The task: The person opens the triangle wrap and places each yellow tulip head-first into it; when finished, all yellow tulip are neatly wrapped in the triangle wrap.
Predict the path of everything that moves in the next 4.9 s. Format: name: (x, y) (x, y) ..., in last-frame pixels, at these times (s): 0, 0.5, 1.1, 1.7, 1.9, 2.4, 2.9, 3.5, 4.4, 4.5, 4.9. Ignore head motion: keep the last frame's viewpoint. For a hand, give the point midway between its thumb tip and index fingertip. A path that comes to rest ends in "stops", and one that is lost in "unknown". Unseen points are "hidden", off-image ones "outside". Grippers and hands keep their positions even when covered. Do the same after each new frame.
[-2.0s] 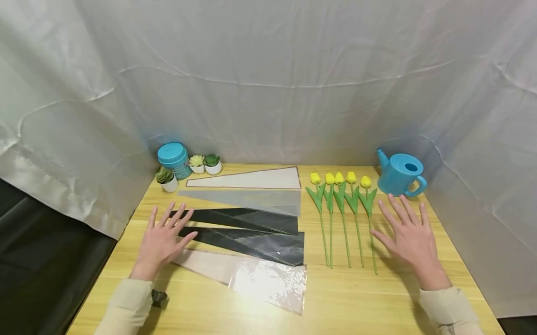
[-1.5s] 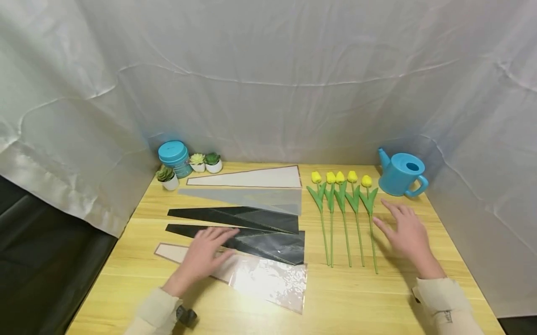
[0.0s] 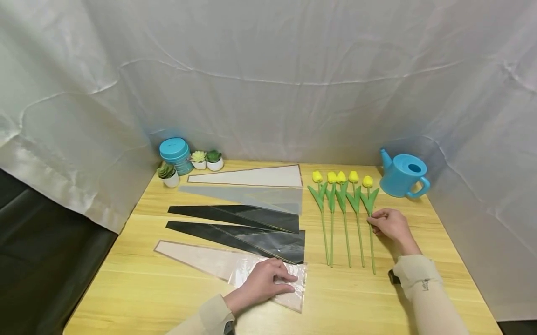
yellow tulip: (371, 219) (371, 219) (371, 219) (371, 219) (371, 219) (373, 221) (374, 220) (374, 226) (375, 258) (370, 259) (344, 261)
left hand: (298, 285) (297, 285) (301, 285) (298, 278) (298, 275) (295, 274) (296, 273) (294, 272) stops
right hand: (371, 219) (371, 219) (371, 219) (371, 219) (371, 219) (373, 220) (375, 215) (369, 226) (365, 259) (361, 260) (338, 261)

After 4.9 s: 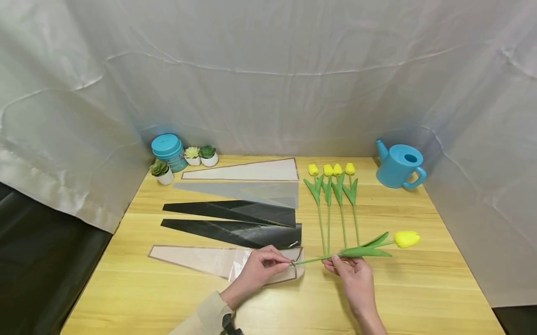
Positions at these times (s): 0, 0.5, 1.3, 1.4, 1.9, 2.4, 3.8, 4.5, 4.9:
yellow tulip: (341, 255) (321, 256) (310, 256) (310, 256) (311, 261) (311, 261) (313, 262) (306, 265) (296, 265)
left hand: (291, 264) (293, 263) (300, 257) (300, 257) (300, 258) (303, 261) (304, 263) stops
right hand: (335, 255) (317, 257) (307, 260) (307, 260) (325, 264) (355, 250) (353, 254) (342, 258) (332, 259)

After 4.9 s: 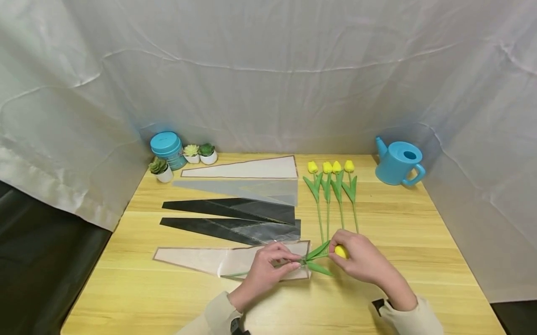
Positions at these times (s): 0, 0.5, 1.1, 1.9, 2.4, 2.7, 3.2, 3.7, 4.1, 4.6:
yellow tulip: (295, 262) (282, 263) (280, 263) (282, 261) (278, 260) (277, 259) (277, 260) (272, 260) (268, 260) (258, 262)
left hand: (302, 263) (302, 261) (305, 262) (288, 258) (287, 255) (286, 254) (287, 254) stops
right hand: (331, 256) (317, 257) (314, 258) (317, 255) (312, 248) (322, 244) (325, 245) (320, 248) (319, 248) (315, 251)

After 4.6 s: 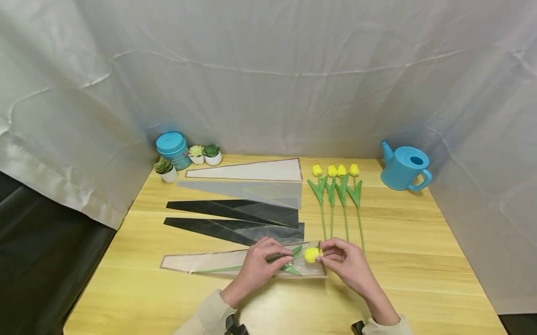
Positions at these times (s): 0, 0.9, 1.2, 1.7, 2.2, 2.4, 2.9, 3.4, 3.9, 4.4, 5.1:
yellow tulip: (260, 264) (253, 264) (253, 264) (249, 263) (245, 264) (243, 264) stops
left hand: (293, 258) (296, 258) (297, 257) (294, 256) (288, 258) (287, 259) (287, 265) (287, 264) (287, 257) (297, 238) (297, 235)
right hand: (318, 255) (313, 258) (312, 258) (309, 259) (314, 258) (317, 257) (333, 245) (355, 223) (368, 211) (368, 208) (361, 213)

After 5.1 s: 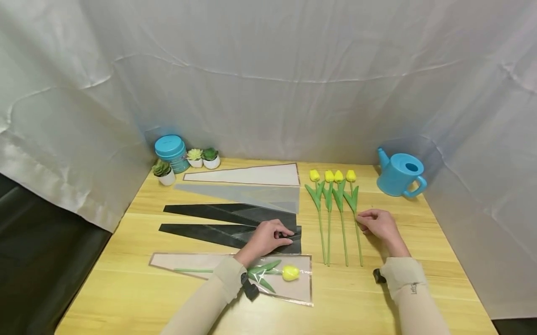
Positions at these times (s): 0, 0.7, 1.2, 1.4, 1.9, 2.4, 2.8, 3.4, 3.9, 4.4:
yellow tulip: (356, 214) (356, 214) (356, 214) (357, 215) (361, 215) (362, 210) (363, 203) (352, 202) (339, 205) (328, 213)
left hand: (295, 239) (294, 236) (292, 231) (292, 230) (292, 230) (292, 231) (291, 230) (291, 229) stops
right hand: (358, 217) (356, 218) (356, 218) (358, 218) (363, 215) (363, 210) (362, 207) (347, 204) (335, 207) (322, 215)

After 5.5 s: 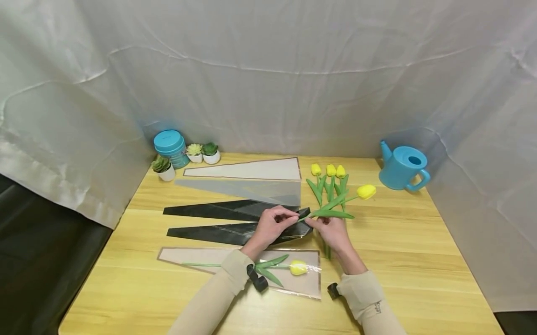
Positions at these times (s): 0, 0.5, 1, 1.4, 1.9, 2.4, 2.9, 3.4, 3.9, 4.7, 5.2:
yellow tulip: (312, 215) (309, 217) (311, 227) (311, 228) (312, 229) (311, 228) (310, 224) (304, 224) (296, 225) (286, 225) (277, 228)
right hand: (310, 219) (308, 222) (324, 228) (356, 212) (349, 222) (350, 222) (351, 216) (346, 216) (336, 217) (324, 219) (316, 223)

